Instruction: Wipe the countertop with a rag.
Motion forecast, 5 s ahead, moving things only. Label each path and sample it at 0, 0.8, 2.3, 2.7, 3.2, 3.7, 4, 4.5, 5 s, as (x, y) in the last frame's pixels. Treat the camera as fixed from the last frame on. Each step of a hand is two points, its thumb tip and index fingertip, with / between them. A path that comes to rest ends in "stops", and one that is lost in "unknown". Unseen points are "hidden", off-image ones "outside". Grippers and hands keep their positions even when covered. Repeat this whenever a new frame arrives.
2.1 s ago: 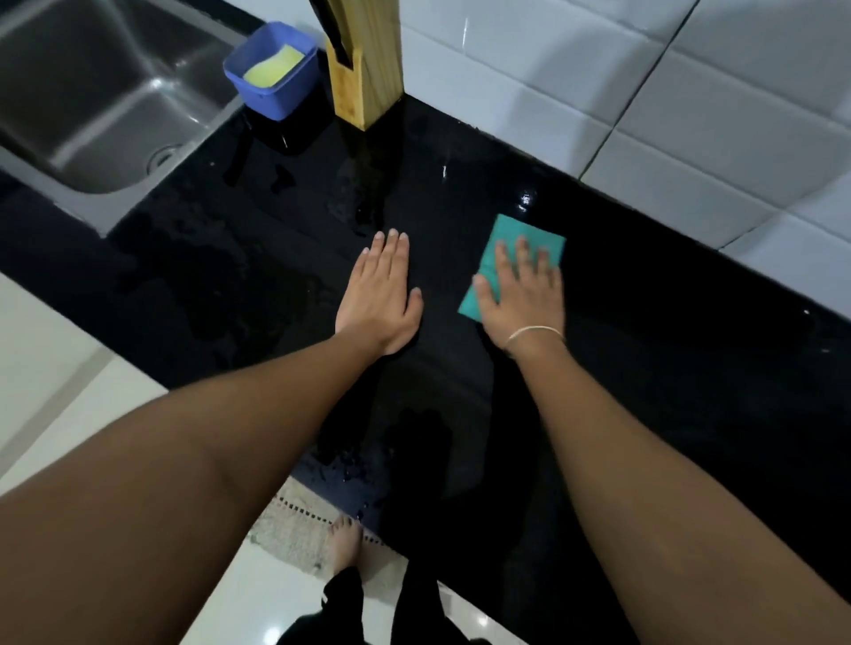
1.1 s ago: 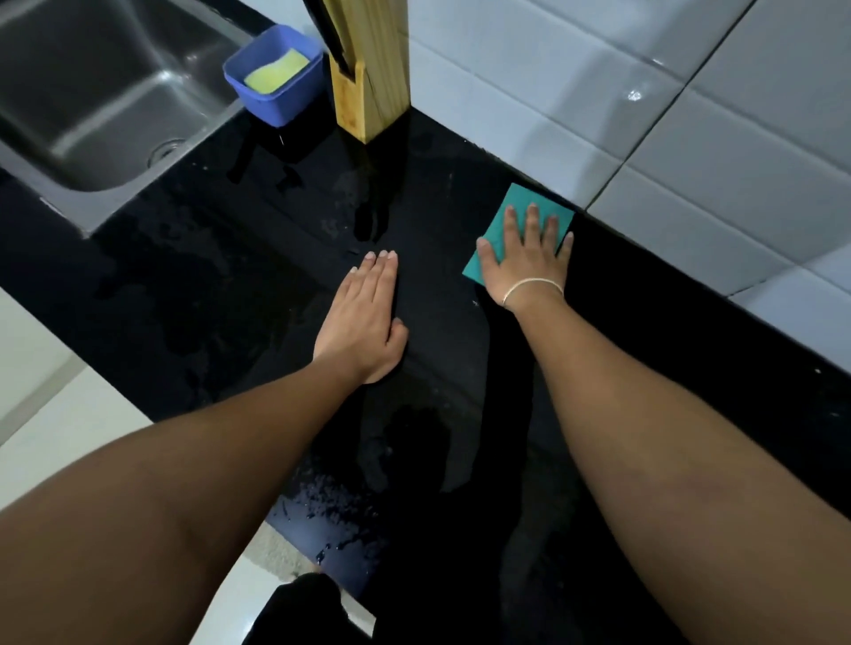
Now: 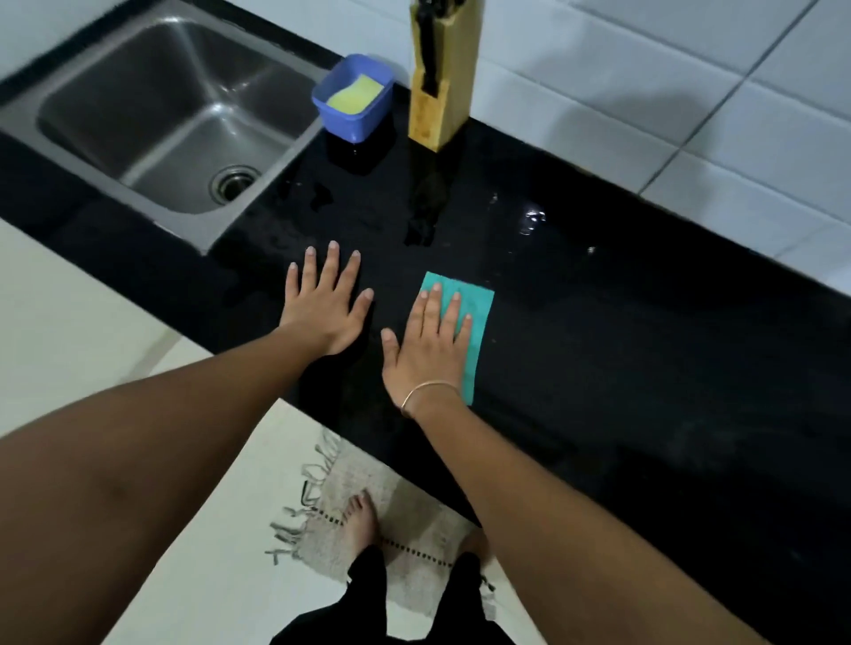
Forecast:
teal rag: (448, 332) (340, 311) (484, 214) (395, 237) (379, 237) (293, 198) (229, 170) (139, 12) outside
left hand: (365, 292)/(351, 254) (303, 242)/(315, 235) (343, 244)/(306, 214) (340, 236)/(310, 212) (330, 223)/(303, 202) (229, 163)/(227, 145) (204, 136)/(222, 142) outside/(137, 2) outside
right hand: (389, 331)/(427, 299) (283, 317)/(319, 277) (445, 210)/(474, 193) (362, 258)/(370, 221) (346, 253)/(353, 215) (278, 214)/(255, 184) (241, 173)/(219, 157) outside outside

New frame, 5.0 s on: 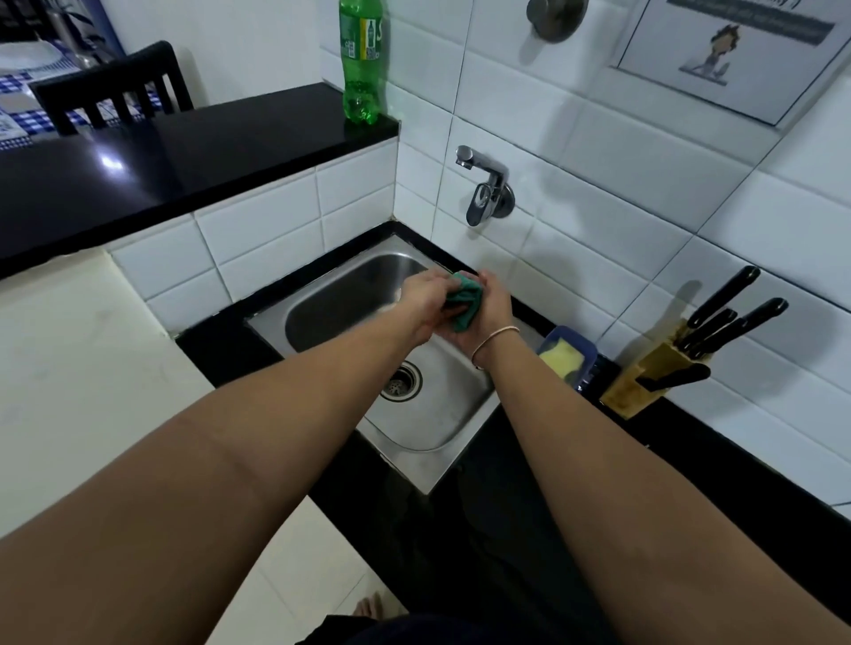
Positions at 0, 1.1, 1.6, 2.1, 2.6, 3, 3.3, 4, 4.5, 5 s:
teal rag: (464, 301) (439, 269) (438, 263) (451, 287) (483, 317) (574, 381) (644, 447) outside outside outside
left hand: (459, 285)/(462, 282) (426, 266)/(435, 262) (427, 262)/(437, 257) (435, 281)/(436, 271) (480, 301)/(474, 293) (556, 320)/(560, 332) (621, 399)/(622, 397) outside outside outside
right hand: (466, 270)/(447, 277) (450, 249)/(431, 267) (464, 236)/(440, 261) (461, 256)/(447, 272) (484, 302)/(463, 321) (546, 381)/(555, 392) (639, 524)/(647, 473) outside outside outside

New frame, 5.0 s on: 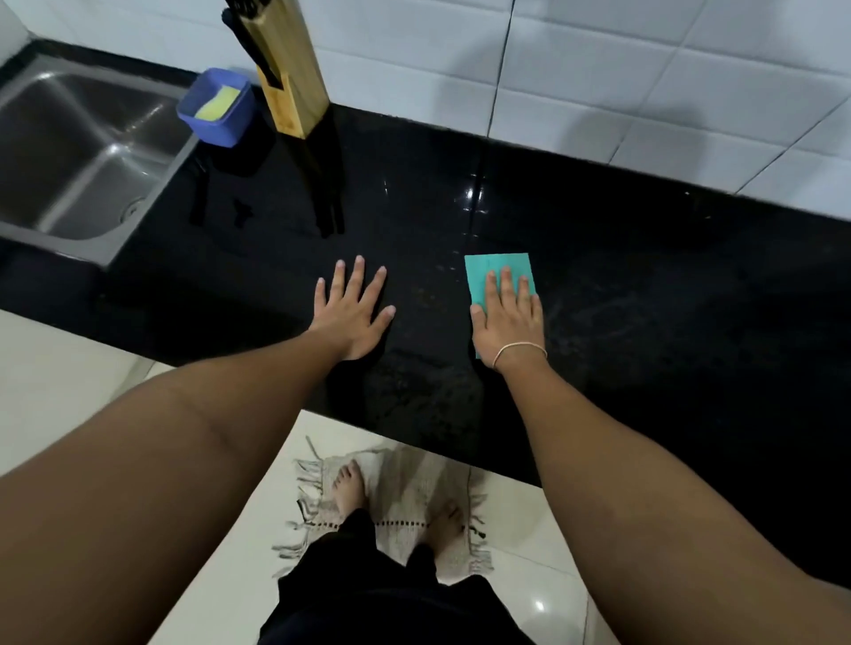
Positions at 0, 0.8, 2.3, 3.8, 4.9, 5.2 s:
teal rag: (501, 293) (503, 297) (494, 297) (504, 248) (409, 219) (415, 237)
left hand: (390, 305)/(378, 267) (380, 312)/(376, 272) (375, 287)/(363, 250) (395, 264)/(383, 225) (381, 269)/(375, 219) (366, 259)/(369, 217)
right hand: (478, 306)/(496, 275) (472, 311)/(494, 283) (450, 287)/(484, 272) (483, 258)/(503, 233) (393, 241)/(399, 212) (392, 251)/(406, 222)

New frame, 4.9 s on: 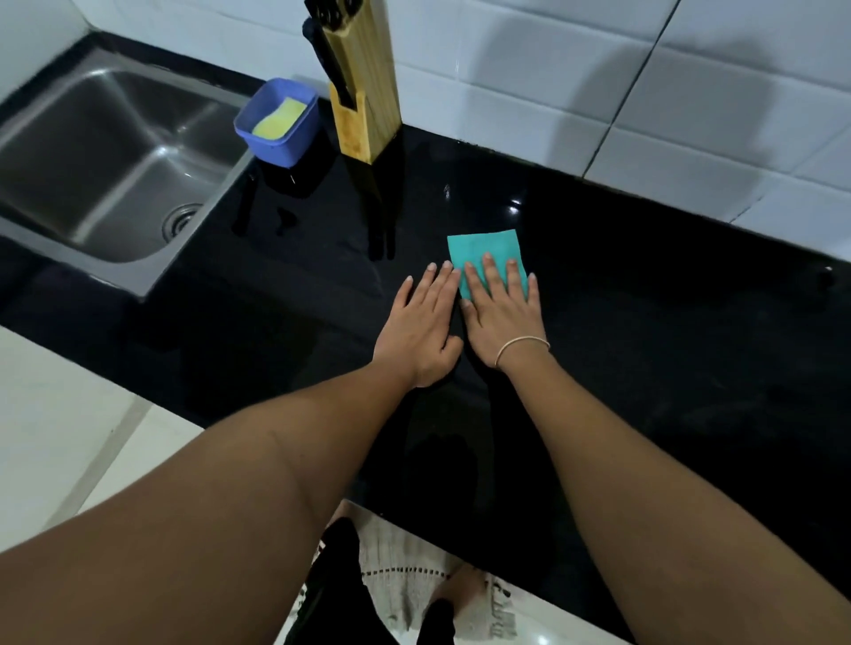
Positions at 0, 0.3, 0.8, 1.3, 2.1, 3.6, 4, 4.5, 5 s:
teal rag: (488, 273) (495, 296) (291, 325) (448, 306) (392, 189) (383, 207) stops
wooden knife block with knives: (362, 80) (362, 80) (362, 80) (362, 80) (362, 80) (494, 60) (631, 148) (616, 166) (599, 194)
left hand: (454, 334)/(451, 272) (440, 323)/(445, 270) (269, 245)/(265, 213) (330, 237)/(320, 213) (336, 234)/(321, 208) (478, 266)/(479, 211) (507, 280)/(487, 224) (506, 280)/(488, 224) (480, 252)/(483, 214)
right hand: (469, 299)/(477, 263) (467, 311)/(485, 276) (246, 327)/(287, 296) (410, 308)/(448, 286) (357, 201)/(380, 178) (461, 113)/(539, 50) (575, 179)/(641, 161) (570, 187)/(639, 167) (538, 217)/(552, 211)

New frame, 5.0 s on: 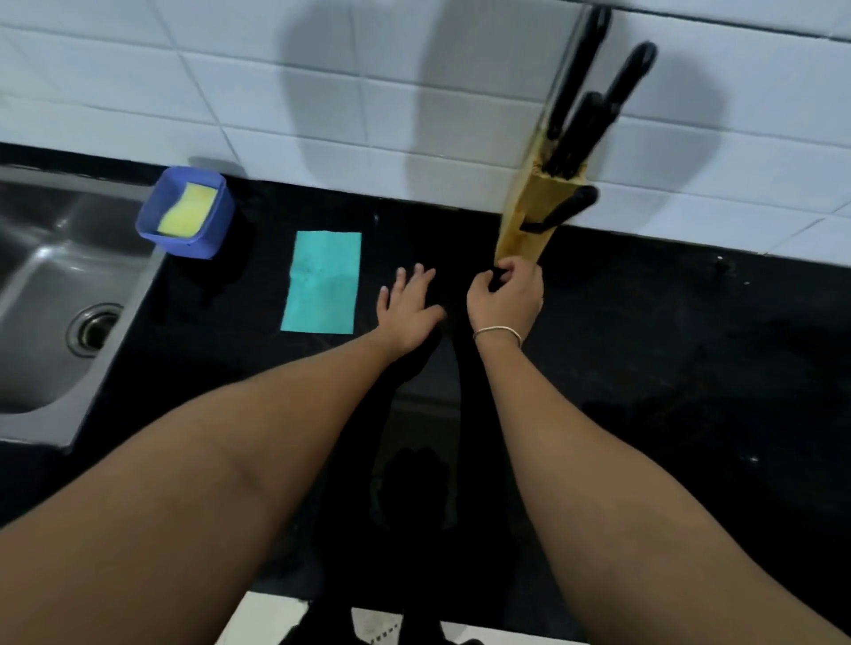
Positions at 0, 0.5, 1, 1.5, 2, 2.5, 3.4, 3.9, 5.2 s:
teal rag: (323, 282) (327, 276) (338, 253) (283, 224) (236, 217) (198, 257) (182, 313) (204, 311) (175, 449)
blue plastic tub with yellow sponge: (186, 213) (184, 211) (205, 206) (138, 203) (86, 226) (98, 198) (205, 190) stops
left hand: (433, 311)/(426, 272) (210, 265)/(180, 235) (213, 228)/(148, 187) (151, 221)/(73, 192) (103, 245)/(19, 218) (112, 221)/(38, 188) (157, 179)/(100, 157) (48, 366)/(30, 361) outside
right hand: (481, 271)/(492, 263) (294, 280)/(310, 249) (300, 247)/(328, 221) (246, 231)/(266, 201) (199, 231)/(204, 199) (161, 280)/(160, 247) (154, 311)/(159, 293) (171, 340)/(162, 304) (103, 477)/(129, 420)

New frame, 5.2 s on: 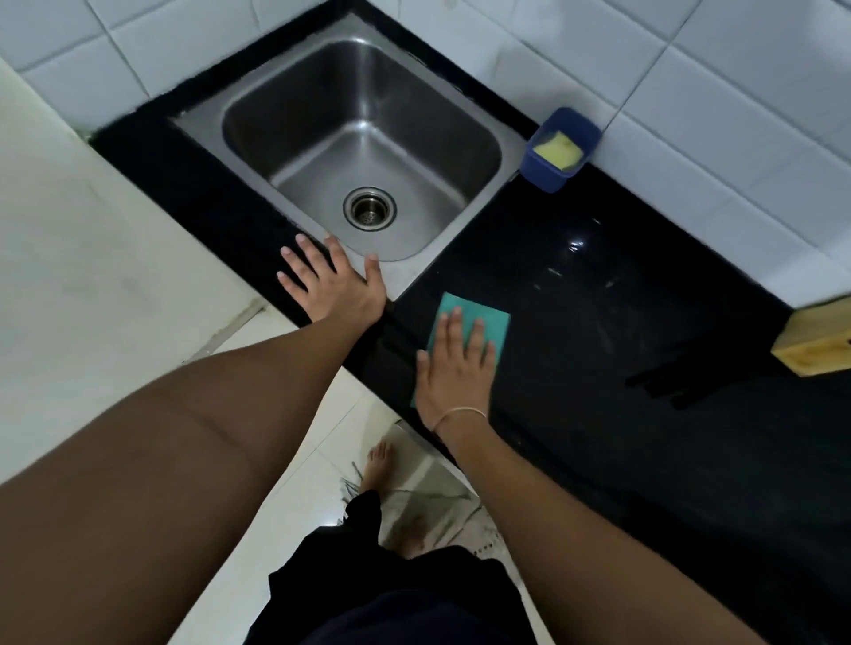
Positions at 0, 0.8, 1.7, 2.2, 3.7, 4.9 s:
teal rag: (463, 351) (456, 351) (284, 252) (280, 251) (235, 167) (379, 93)
left hand: (368, 258)/(329, 244) (363, 262)/(341, 246) (219, 176)/(207, 169) (219, 176)/(202, 169) (142, 71)/(161, 81) (356, 61)/(370, 73)
right hand: (425, 344)/(447, 310) (419, 341)/(454, 315) (252, 225)/(304, 217) (247, 246)/(243, 236) (178, 170)/(174, 130) (358, 53)/(380, 48)

